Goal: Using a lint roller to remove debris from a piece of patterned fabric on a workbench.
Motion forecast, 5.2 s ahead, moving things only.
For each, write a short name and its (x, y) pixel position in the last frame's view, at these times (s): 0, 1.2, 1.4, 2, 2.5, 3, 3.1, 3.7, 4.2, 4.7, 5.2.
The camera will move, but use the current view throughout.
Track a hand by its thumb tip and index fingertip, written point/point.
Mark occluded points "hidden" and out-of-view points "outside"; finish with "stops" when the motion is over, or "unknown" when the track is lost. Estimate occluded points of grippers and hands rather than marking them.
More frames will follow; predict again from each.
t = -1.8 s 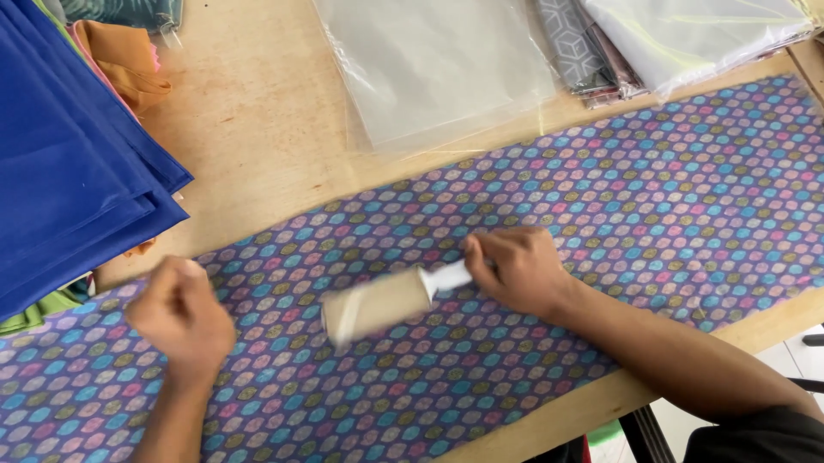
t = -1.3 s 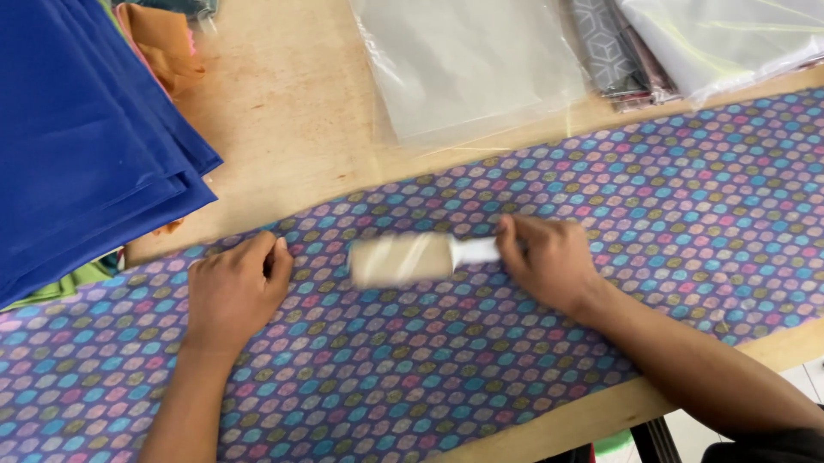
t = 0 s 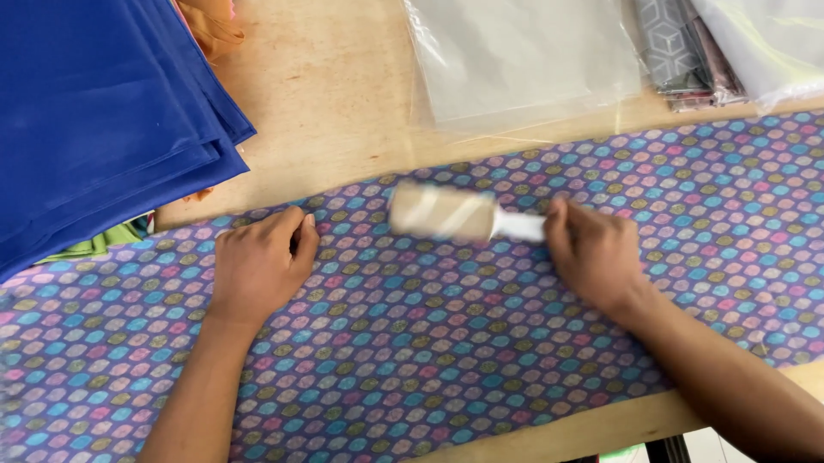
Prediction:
lint roller with white handle: (466, 217) (455, 242) (488, 180) (446, 240) (478, 184) (468, 212) (442, 258) (475, 198) (461, 212) (447, 259) (446, 249)
right hand: (546, 205)/(557, 248) (538, 224)/(546, 249) (564, 202)/(553, 218) (532, 230)/(525, 241) (561, 200)/(550, 211) (557, 220)/(544, 224) (526, 245)/(516, 250) (558, 205)/(552, 223) (539, 224)/(539, 237) (533, 241)/(525, 249) (524, 237)/(520, 239)

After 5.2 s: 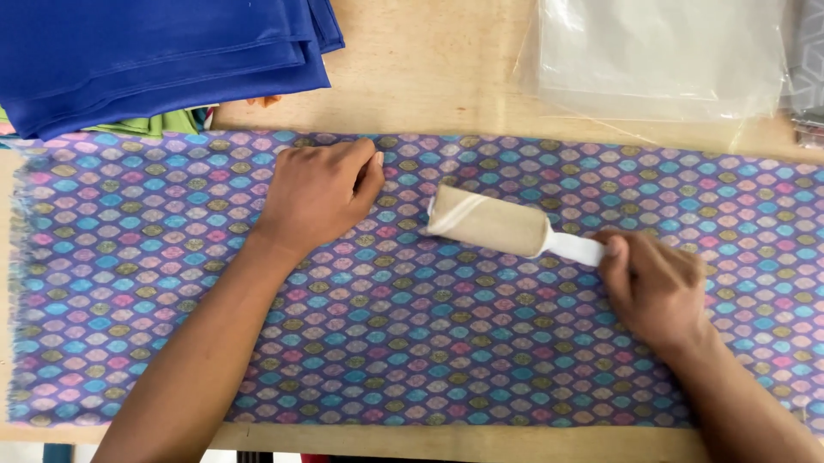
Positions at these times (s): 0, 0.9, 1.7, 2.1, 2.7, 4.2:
lint roller with white handle: (515, 230) (530, 194) (530, 195) (547, 187) (522, 194) (691, 239)
right hand: (613, 240)/(599, 241) (583, 242)/(602, 217) (576, 254)/(592, 223) (599, 241)/(615, 217) (580, 240)/(591, 218) (717, 308)/(753, 299)

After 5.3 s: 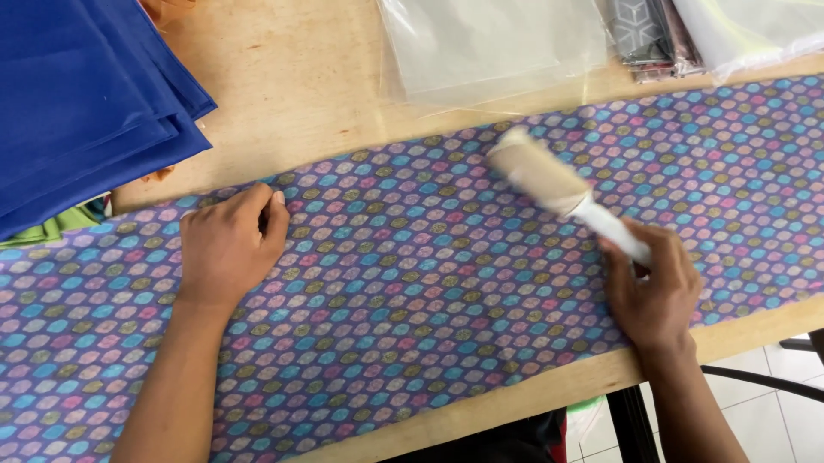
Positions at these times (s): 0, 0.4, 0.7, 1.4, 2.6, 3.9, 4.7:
lint roller with white handle: (566, 194) (581, 187) (571, 193) (571, 191) (578, 247) (666, 173) (660, 175)
right hand: (605, 242)/(627, 227) (617, 236)/(641, 225) (609, 241)/(631, 224) (608, 242)/(633, 229) (628, 276)/(634, 262) (679, 238)/(692, 225) (680, 238)/(690, 229)

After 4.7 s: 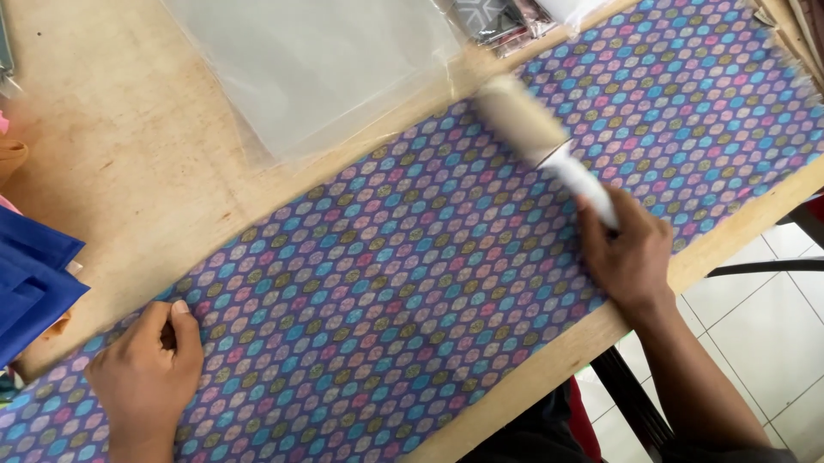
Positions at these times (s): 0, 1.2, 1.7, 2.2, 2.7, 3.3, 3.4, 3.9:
lint roller with white handle: (543, 145) (714, 64) (753, 62) hidden hidden hidden (779, 82) (757, 171)
left hand: (173, 303)/(172, 352) (163, 303)/(167, 348) (162, 296)/(168, 345) (155, 300)/(164, 342) (161, 307)/(158, 361) stops
right hand: (581, 203)/(591, 188) (762, 72)/(774, 120) (823, 69)/(806, 120) unknown

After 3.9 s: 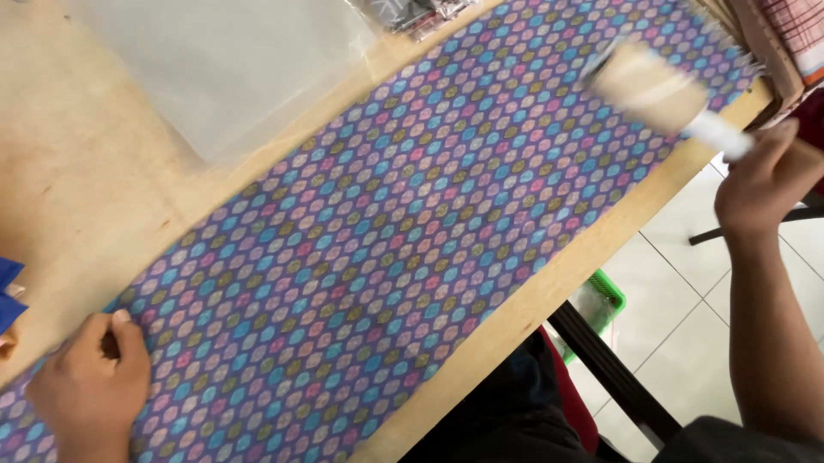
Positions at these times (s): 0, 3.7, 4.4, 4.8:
lint roller with white handle: (672, 103) (726, 178) (709, 178) (771, 116)
right hand: (785, 114)/(733, 138) outside/(823, 243) outside/(821, 231) outside

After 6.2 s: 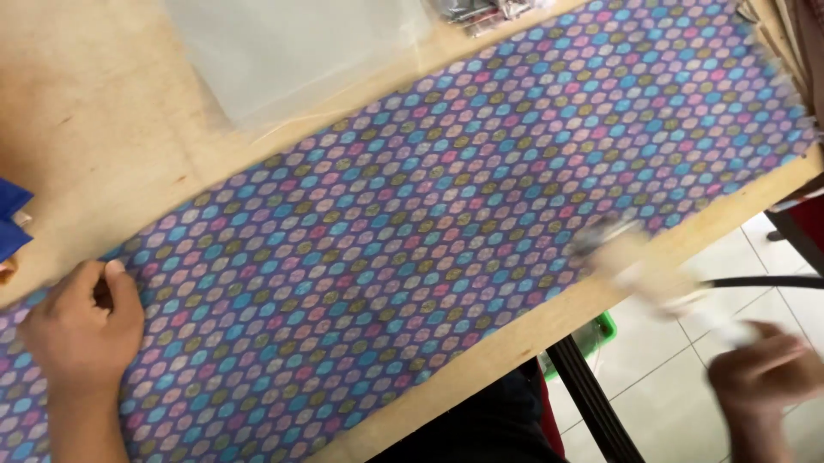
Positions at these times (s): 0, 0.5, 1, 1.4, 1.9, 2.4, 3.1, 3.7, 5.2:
lint roller with white handle: (664, 286) (681, 227) (576, 255) (586, 239) (460, 338) (476, 310) (485, 288) (417, 389) (343, 393)
right hand: (795, 325)/(752, 341) (711, 311)/(709, 333) (611, 338)/(629, 361) (612, 344)/(611, 352) (514, 404)/(530, 403) (514, 388)/(538, 407) (519, 365)/(543, 414) (462, 430)/(481, 412) (378, 365)/(380, 326)

